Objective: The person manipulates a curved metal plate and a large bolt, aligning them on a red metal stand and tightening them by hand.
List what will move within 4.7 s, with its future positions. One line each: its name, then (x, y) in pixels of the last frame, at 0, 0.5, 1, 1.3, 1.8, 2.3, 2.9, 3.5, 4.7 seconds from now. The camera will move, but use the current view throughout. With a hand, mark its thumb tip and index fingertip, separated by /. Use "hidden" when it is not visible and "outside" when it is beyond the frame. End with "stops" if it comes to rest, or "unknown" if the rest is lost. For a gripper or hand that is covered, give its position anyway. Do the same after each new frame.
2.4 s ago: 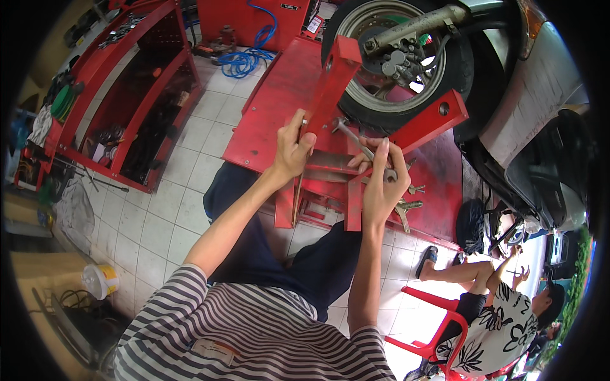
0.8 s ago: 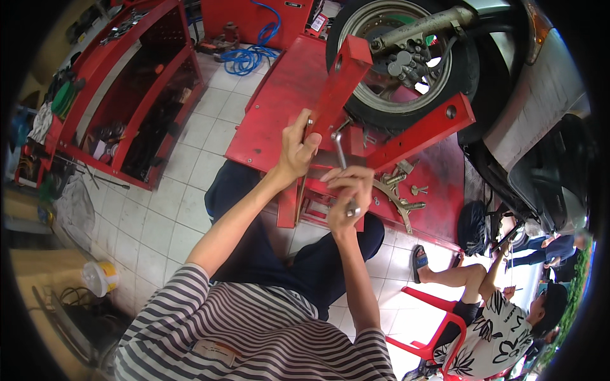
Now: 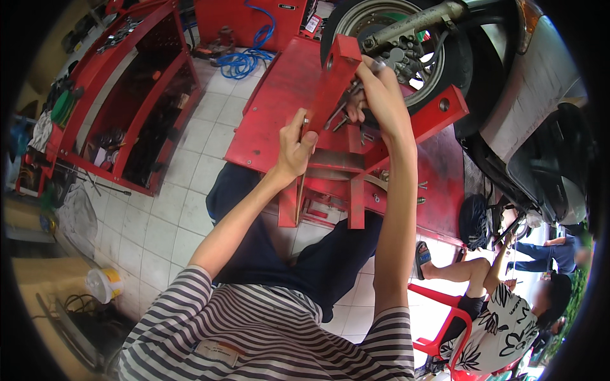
red metal stand: (334, 162) (330, 157) (332, 160) (339, 160) (342, 162) (339, 160) (321, 159) stops
silver combination wrench: (351, 92) (329, 165) (343, 183) (371, 211) (395, 204) (382, 203) stops
left hand: (314, 133)/(317, 119) (316, 134)/(318, 120) (313, 134)/(316, 119) (308, 133)/(314, 118) (303, 131)/(313, 115) (303, 133)/(312, 116) (304, 119)/(294, 108) (300, 116)/(300, 126) (303, 117)/(303, 128)
right hand: (354, 54)/(351, 85) (317, 178)/(322, 177) (330, 194)/(330, 188) (386, 212)/(368, 208) (410, 204)/(405, 203) (393, 204)/(399, 203) (338, 115)/(328, 124) (333, 119)/(335, 120) (334, 120)/(331, 125)

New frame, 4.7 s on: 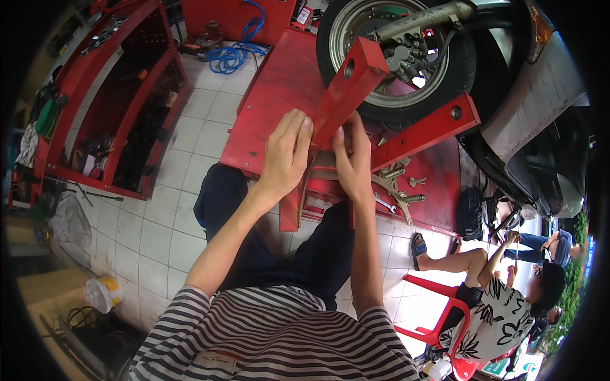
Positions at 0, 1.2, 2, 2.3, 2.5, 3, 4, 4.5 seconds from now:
left hand: (307, 121)/(305, 131) (305, 119)/(303, 131) (303, 120)/(302, 130) (302, 119)/(301, 130) (304, 119)/(303, 131) (304, 119)/(303, 131) (294, 118)/(293, 126) (298, 120)/(297, 132)
right hand: (338, 123)/(335, 127) (334, 122)/(330, 124) (332, 130)/(338, 123) (346, 120)/(334, 125) (346, 119)/(338, 129) (335, 123)/(332, 123) (383, 199)/(388, 196) (372, 191)/(382, 185)

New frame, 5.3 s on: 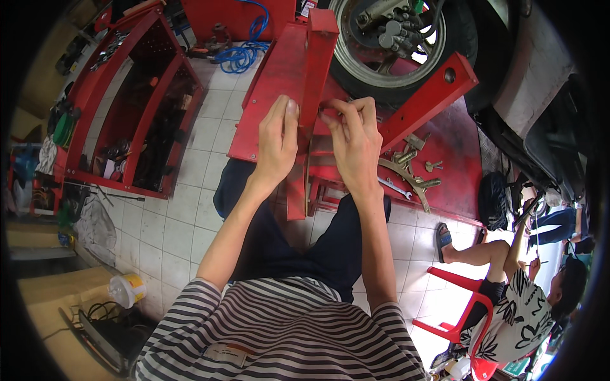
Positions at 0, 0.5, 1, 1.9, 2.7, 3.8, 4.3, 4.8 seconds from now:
right hand: (329, 117)/(332, 105) (328, 115)/(332, 101) (325, 115)/(327, 102) (318, 115)/(321, 106) (322, 107)/(320, 111) (401, 177)/(408, 178) (344, 150)/(348, 147) (318, 120)/(322, 117)

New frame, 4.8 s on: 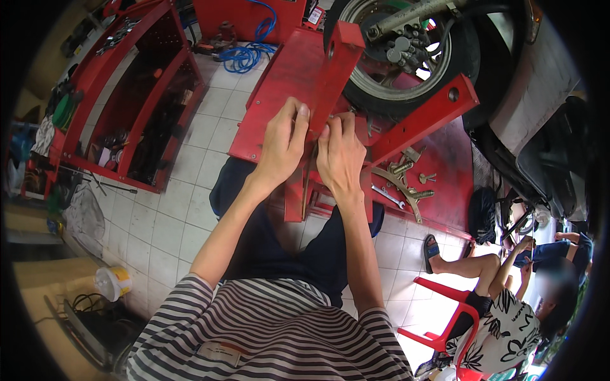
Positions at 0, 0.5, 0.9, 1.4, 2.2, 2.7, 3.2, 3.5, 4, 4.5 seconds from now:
curved brass-coloured plate: (306, 176) (314, 175) (322, 185) (324, 163) (329, 184) (322, 210) (339, 204) (349, 181) (355, 180) (370, 167)
small silver bolt: hidden hidden hidden (299, 115) (282, 192) (266, 196) (291, 212) (300, 184) (313, 184) (334, 180)
left hand: (304, 108)/(303, 119) (304, 107)/(303, 117) (305, 108)/(302, 115) (286, 110)/(286, 128) (266, 174)/(275, 197) (247, 176)/(254, 195) (281, 186)/(276, 215) (286, 165)/(281, 189) (302, 165)/(298, 189) (323, 168)/(317, 183)
right hand: (323, 126)/(327, 123) (323, 127)/(328, 123) (329, 130)/(332, 127) (347, 118)/(341, 124) (411, 167)/(402, 158) (417, 234)/(411, 213) (419, 227)/(414, 210) (421, 203)/(417, 189) (425, 202)/(421, 189) (431, 188)/(429, 172)

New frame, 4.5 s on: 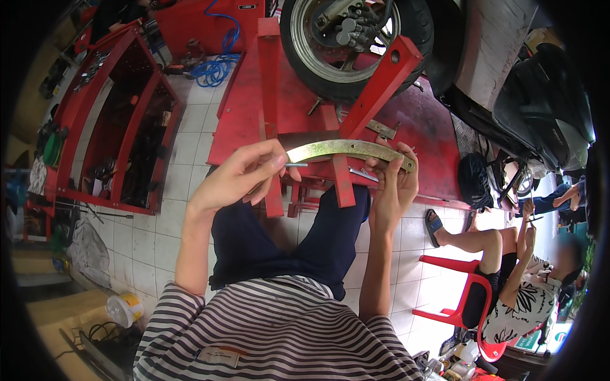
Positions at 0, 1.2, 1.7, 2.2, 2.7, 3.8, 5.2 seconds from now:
curved brass-coloured plate: (334, 147) (359, 182) (395, 181) (393, 155) (385, 161) stops
small silver bolt: (295, 165) (308, 179) (358, 166) hidden hidden hidden hidden
left hand: (282, 155)/(281, 171) (301, 168)/(302, 184) (354, 171)/(349, 170) (370, 168)/(365, 161) (363, 180)/(362, 167) (266, 100)/(266, 98) (261, 102)/(261, 100)
right hand: (400, 156)/(397, 142) (405, 156)/(386, 139) (415, 171)/(405, 168) (397, 140)/(408, 133) (392, 143)/(398, 133) (343, 203)/(340, 203) (408, 171)/(431, 172)

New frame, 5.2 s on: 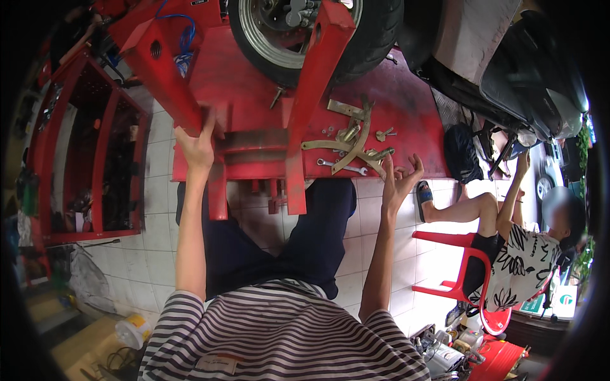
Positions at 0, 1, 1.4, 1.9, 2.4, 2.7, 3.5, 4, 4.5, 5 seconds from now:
red metal stand: (255, 143) (253, 145) (233, 147) (247, 147) (240, 156) (236, 158) (244, 164) stops
large brass bolt with flange: (383, 153) (414, 152) (410, 136) (396, 99) (391, 100) (400, 105) (420, 121) (430, 135) (421, 129) (420, 127)
left hand: (210, 111)/(210, 108) (216, 116)/(194, 105) (344, 96)/(294, 49) (339, 80)/(329, 50) (330, 107)/(326, 71) (334, 109)/(328, 77) (352, 118)/(347, 90) (353, 126)/(346, 96) (350, 123)/(348, 96) (356, 124)/(350, 101)
right hand: (388, 157)/(414, 154) (414, 151)/(414, 144) (393, 137)/(395, 124) (373, 99)/(371, 100) (382, 103)/(393, 85) (388, 132)/(413, 89) (416, 174)/(422, 85) (454, 153)/(435, 86) (479, 115)/(423, 124) (457, 83)/(418, 109)

